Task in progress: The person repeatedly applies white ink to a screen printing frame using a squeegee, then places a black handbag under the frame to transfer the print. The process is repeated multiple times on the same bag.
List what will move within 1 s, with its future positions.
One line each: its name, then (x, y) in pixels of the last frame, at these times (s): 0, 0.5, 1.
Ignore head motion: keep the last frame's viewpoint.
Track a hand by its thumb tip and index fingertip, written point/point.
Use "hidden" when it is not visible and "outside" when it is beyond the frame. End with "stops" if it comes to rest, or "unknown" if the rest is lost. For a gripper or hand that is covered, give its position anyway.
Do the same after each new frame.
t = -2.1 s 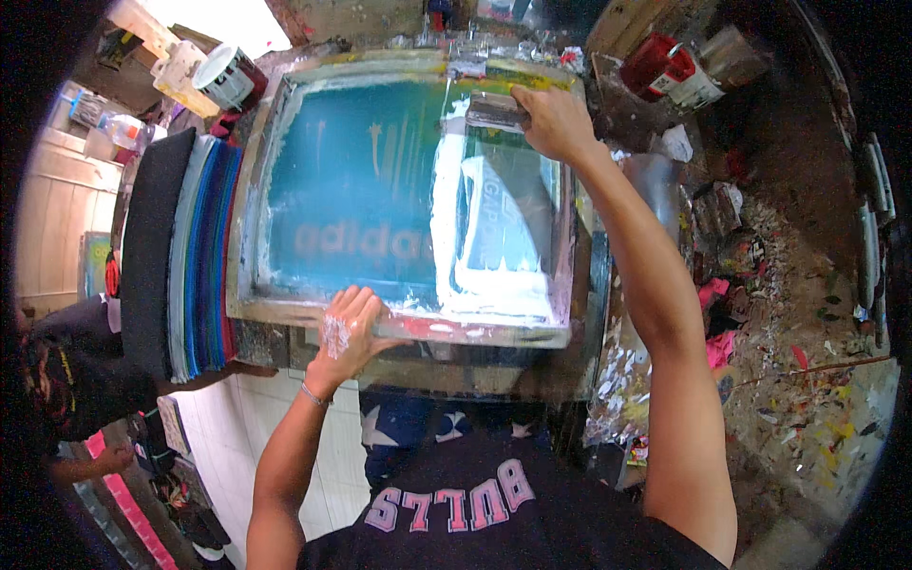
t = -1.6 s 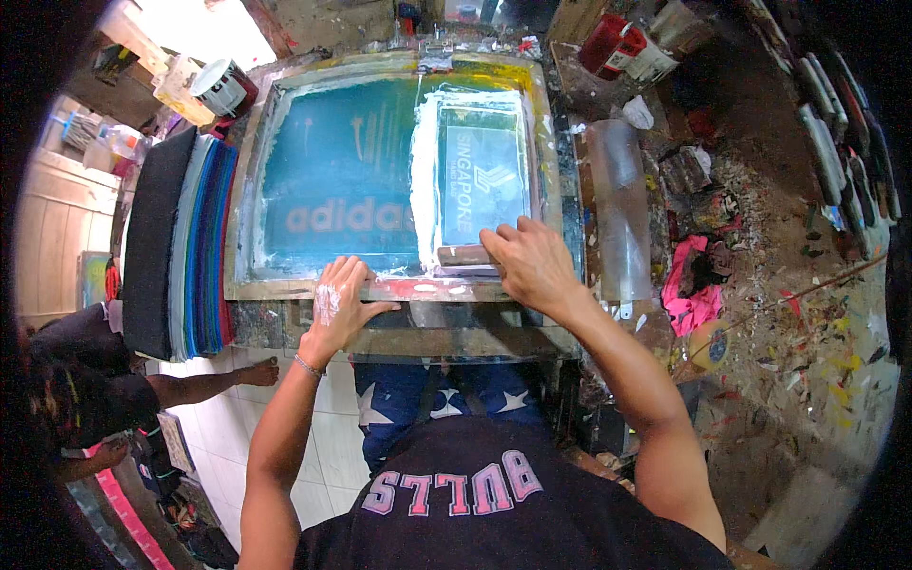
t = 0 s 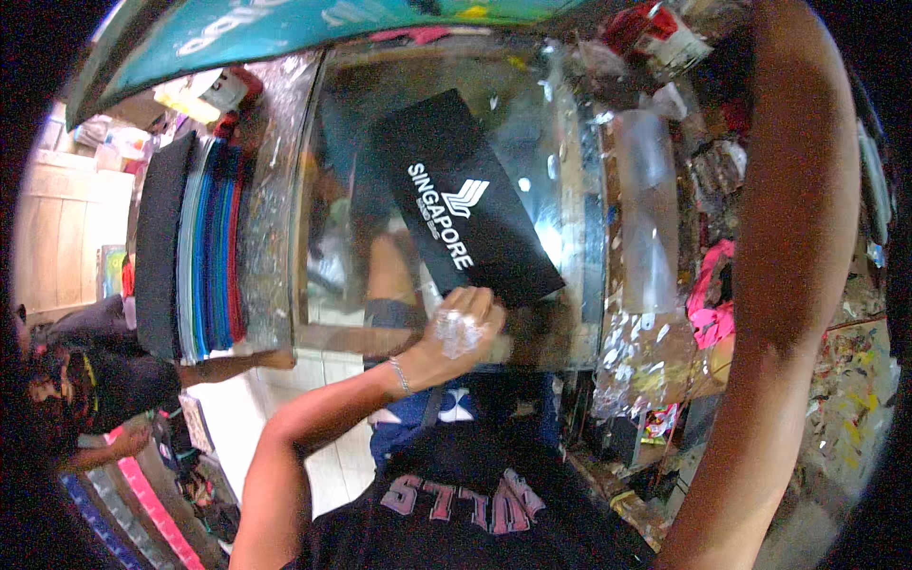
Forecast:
black handbag fabric panel: (467, 202) (460, 259) (417, 241)
left hand: (492, 324)/(489, 319) (357, 213)/(342, 194) (297, 245)/(293, 231)

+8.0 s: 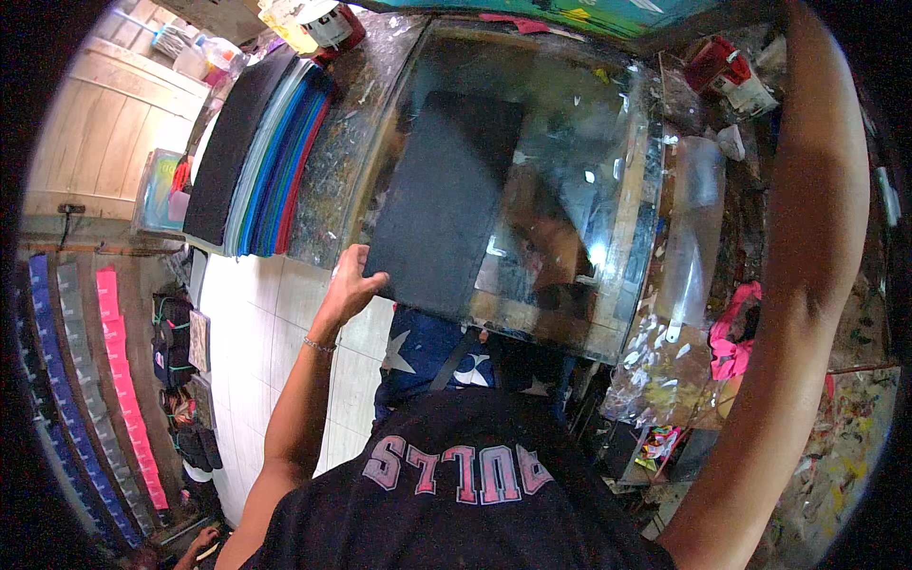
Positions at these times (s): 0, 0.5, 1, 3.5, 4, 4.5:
left hand: (380, 273)/(361, 246) (491, 233)/(485, 183) (523, 153)/(510, 104) (410, 277)/(379, 260) (407, 273)/(381, 258) (413, 276)/(382, 238)

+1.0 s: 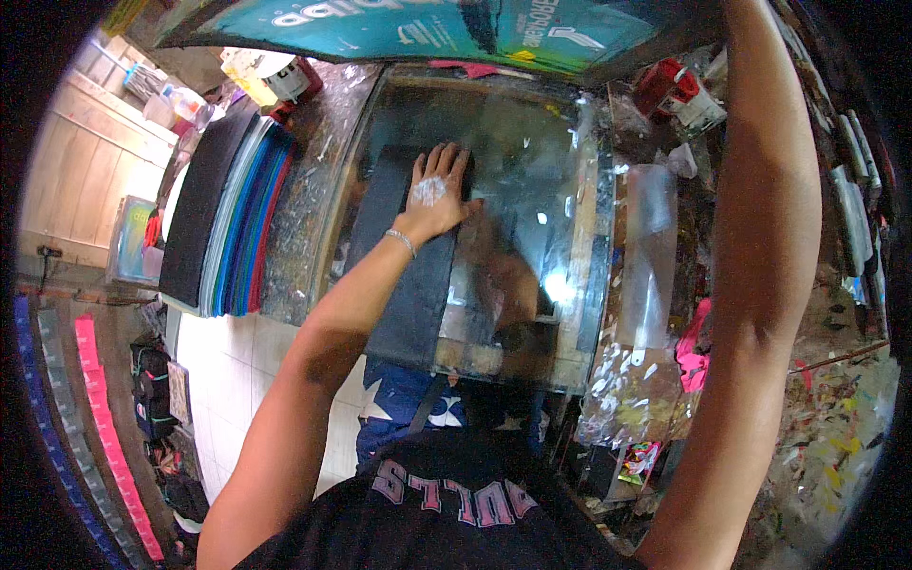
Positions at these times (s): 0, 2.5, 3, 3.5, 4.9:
wooden screen printing frame with teal mesh: (442, 28) hidden (482, 16) (472, 11) (430, 28)
black handbag fabric panel: (410, 254) (413, 253) (414, 252) (408, 250) (427, 241)
left hand: (478, 200)/(462, 152) (378, 329)/(348, 314) (375, 325)/(349, 312) (381, 328)/(348, 293) (382, 295)/(388, 275)

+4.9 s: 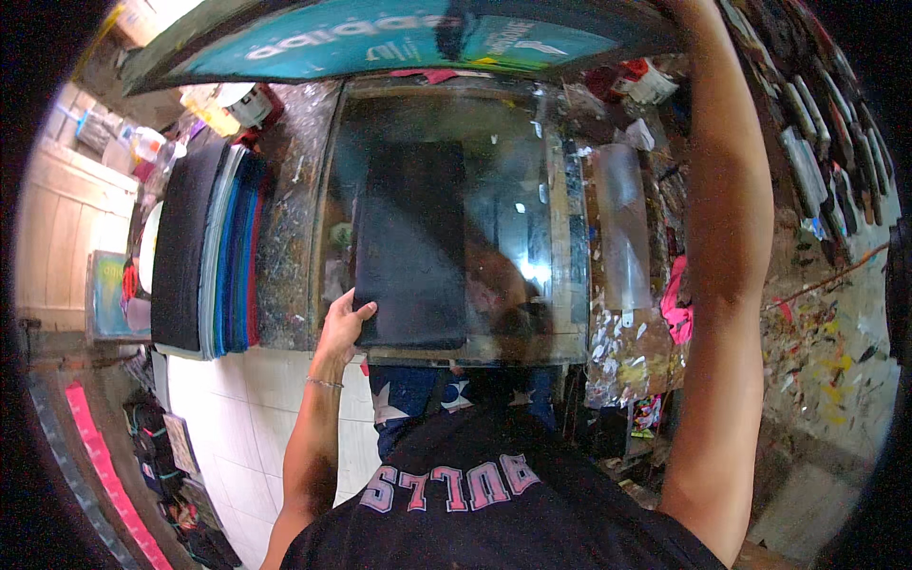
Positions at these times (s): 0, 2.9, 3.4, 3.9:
wooden screen printing frame with teal mesh: (406, 43) hidden hidden (434, 33)
black handbag fabric panel: (412, 245) (493, 212) (491, 203) (490, 202)
left hand: (378, 305)/(379, 284) (435, 252)/(407, 217) (525, 305)/(542, 276) (519, 306)/(533, 277)

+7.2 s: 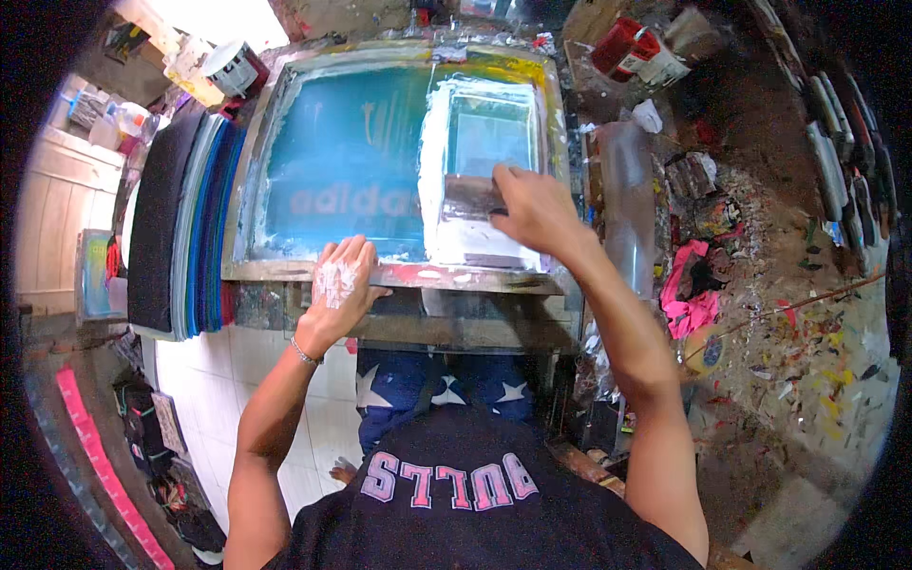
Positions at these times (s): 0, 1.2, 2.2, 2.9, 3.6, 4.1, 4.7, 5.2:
small wooden squeegee: (480, 192) (483, 80) (476, 87) (480, 215) (489, 68) (492, 162) (488, 198) (479, 232)
right hand: (498, 215)/(505, 193) (505, 83)/(497, 74) (495, 97)/(481, 76) (515, 218)/(506, 208) (507, 75)/(492, 56) (515, 173)/(514, 162) (518, 216)/(510, 205) (501, 236)/(495, 226)

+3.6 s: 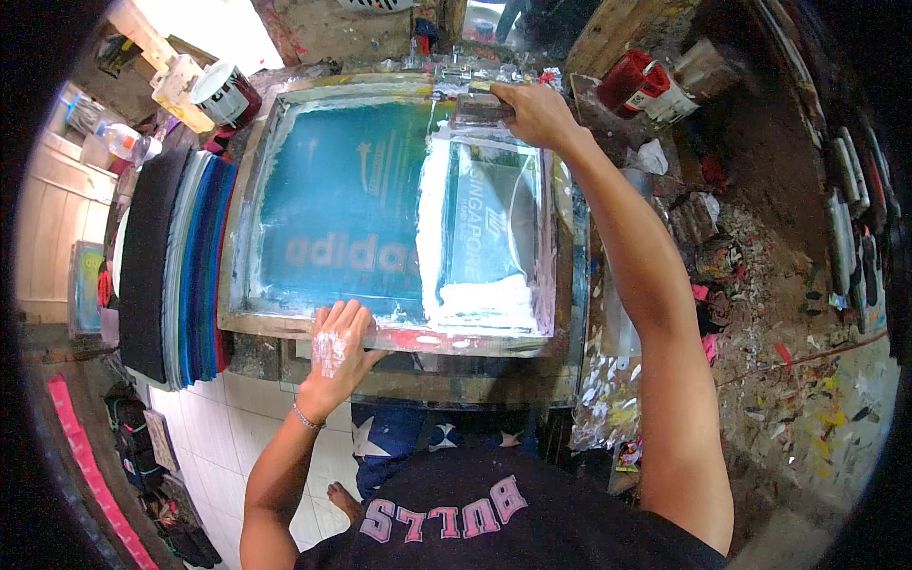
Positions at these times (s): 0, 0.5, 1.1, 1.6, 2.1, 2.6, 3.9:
small wooden squeegee: (492, 110) (493, 217) (488, 260) (479, 293) (484, 118) (473, 298) (482, 285)
right hand: (510, 119)/(495, 96) (516, 229)/(516, 217) (519, 279)/(511, 267) (501, 298)/(495, 288) (507, 129)/(497, 113) (500, 299)/(495, 289) (497, 307)/(503, 279)

